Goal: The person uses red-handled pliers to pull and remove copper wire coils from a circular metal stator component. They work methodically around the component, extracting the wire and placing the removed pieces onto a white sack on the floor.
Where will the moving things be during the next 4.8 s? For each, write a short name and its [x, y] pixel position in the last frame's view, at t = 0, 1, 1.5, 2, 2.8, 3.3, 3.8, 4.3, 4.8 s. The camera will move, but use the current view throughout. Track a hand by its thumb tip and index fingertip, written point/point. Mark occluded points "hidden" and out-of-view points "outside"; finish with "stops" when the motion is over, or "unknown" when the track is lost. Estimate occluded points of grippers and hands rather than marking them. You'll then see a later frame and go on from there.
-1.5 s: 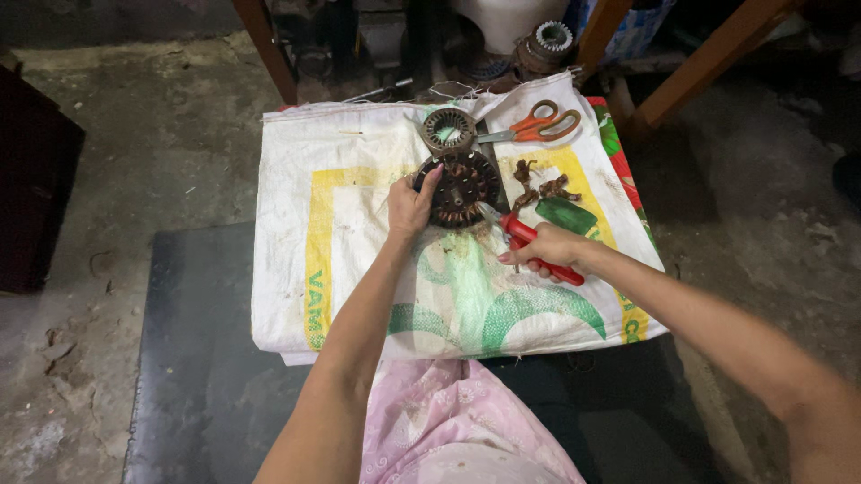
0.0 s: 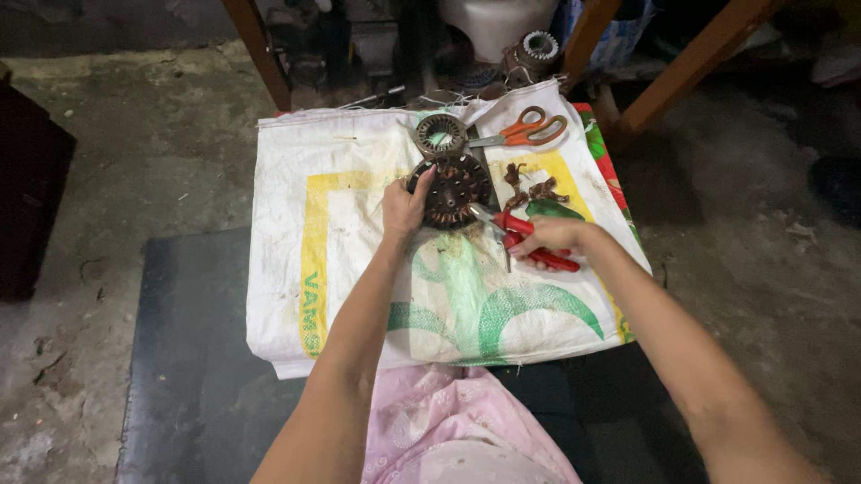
red-handled pliers: [515, 229] [513, 233] [507, 233] [492, 238] [503, 228] stops
right hand: [513, 258]/[520, 258] [533, 269]/[525, 263] [523, 266]/[516, 258] [514, 268]/[516, 259] [492, 260]/[530, 250] [495, 261]/[532, 244] [487, 252]/[529, 246] [494, 258]/[535, 246] [492, 259]/[534, 246]

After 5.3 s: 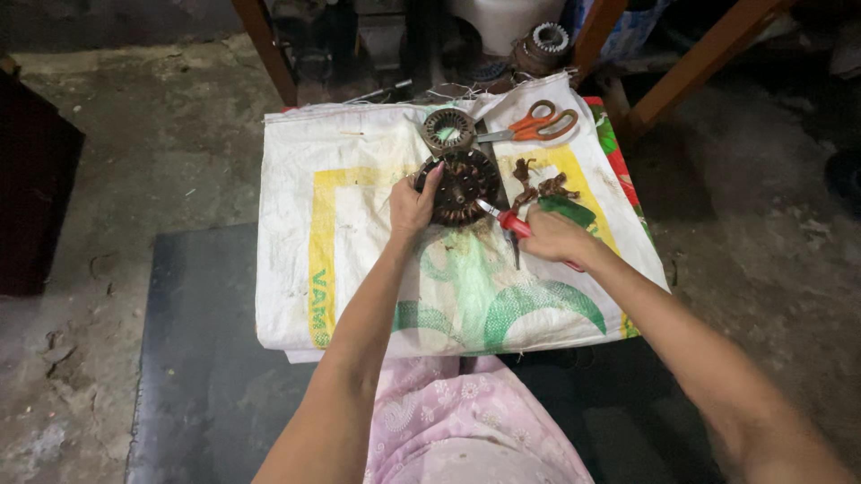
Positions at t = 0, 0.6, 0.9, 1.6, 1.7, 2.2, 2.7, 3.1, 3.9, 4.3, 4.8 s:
red-handled pliers: [514, 223] [536, 197] [546, 193] [522, 216] [522, 206] [523, 206] [519, 232] [515, 227] [519, 222] [520, 222] [510, 232]
right hand: [520, 243]/[536, 224] [531, 208]/[538, 222] [539, 208]/[539, 214] [506, 223]/[507, 231] [510, 220]/[511, 222] [500, 222]/[504, 234] [517, 250]/[539, 256] [512, 247]/[535, 255] [519, 235]/[526, 246] [520, 232]/[526, 247] [506, 253]/[530, 241]

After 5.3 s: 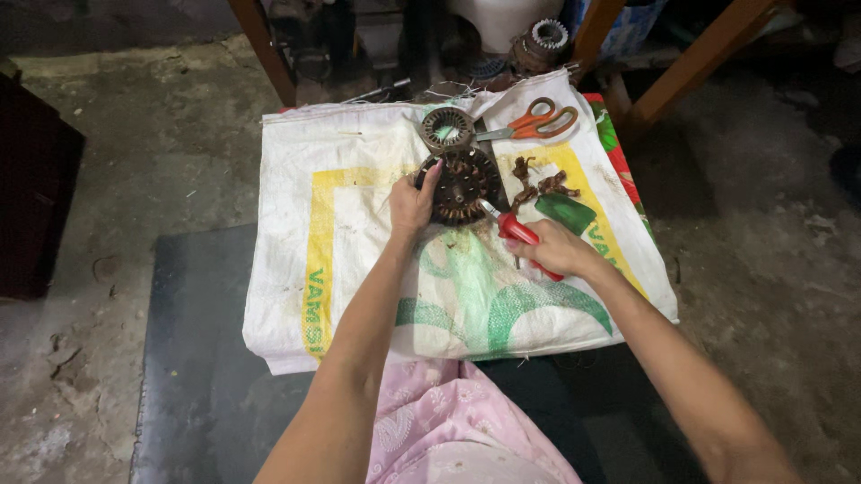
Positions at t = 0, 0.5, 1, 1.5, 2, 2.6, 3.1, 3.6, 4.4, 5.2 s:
right hand: [510, 249]/[523, 252] [509, 249]/[534, 248] [512, 250]/[534, 247] [507, 255]/[531, 255] [517, 258]/[533, 243] [524, 247]/[517, 259] [529, 251]/[513, 236] [547, 269]/[541, 256] [522, 263]/[514, 257] [536, 258]/[532, 246]

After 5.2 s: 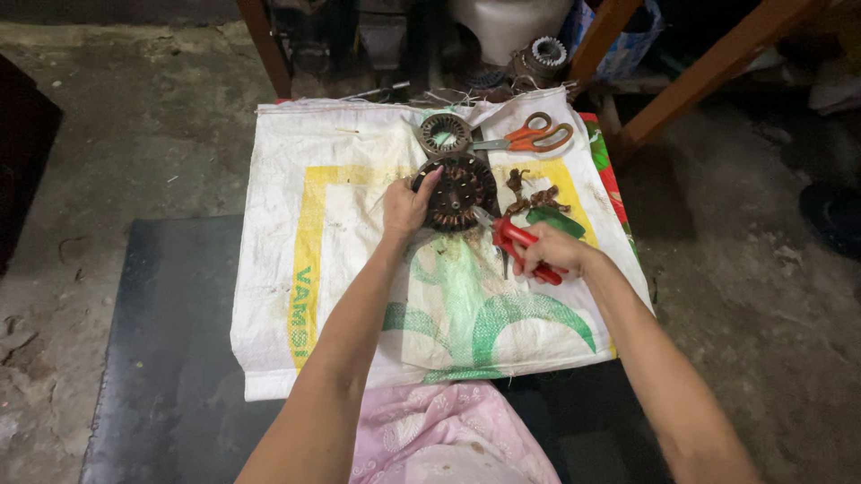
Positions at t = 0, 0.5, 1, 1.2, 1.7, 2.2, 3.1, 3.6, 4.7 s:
right hand: [529, 270]/[525, 257] [524, 266]/[518, 257] [517, 268]/[519, 250] [517, 269]/[521, 252] [522, 278]/[518, 272] [516, 269]/[521, 263] [496, 255]/[518, 251] [489, 274]/[522, 263] [504, 257]/[500, 269]

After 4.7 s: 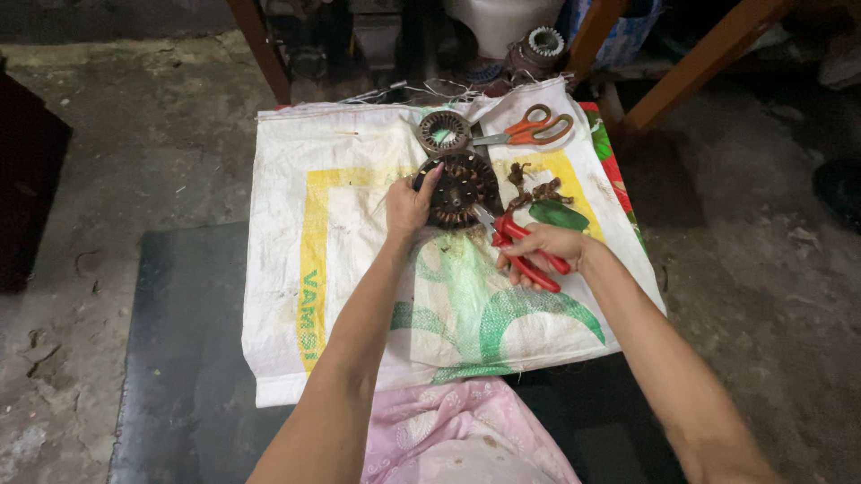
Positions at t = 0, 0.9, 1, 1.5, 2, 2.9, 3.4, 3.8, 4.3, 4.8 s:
right hand: [507, 251]/[503, 264] [524, 265]/[516, 260] [525, 264]/[516, 259] [526, 264]/[518, 260] [528, 265]/[521, 260] [513, 258]/[526, 242] [504, 257]/[527, 252] [505, 264]/[525, 257] [524, 261]/[531, 241] [525, 277]/[518, 272]

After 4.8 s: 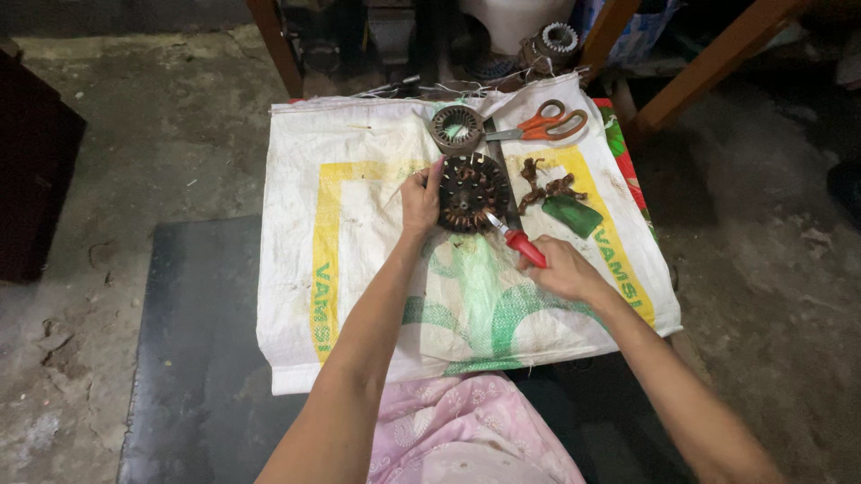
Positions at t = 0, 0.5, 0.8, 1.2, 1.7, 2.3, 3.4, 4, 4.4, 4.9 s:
right hand: [534, 274]/[527, 269] [534, 271]/[522, 262] [519, 264]/[524, 255] [536, 269]/[525, 261] [549, 259]/[516, 253] [533, 267]/[537, 258] [523, 266]/[525, 265] [549, 262]/[533, 256] [541, 267]/[537, 259] [538, 270]/[536, 252]

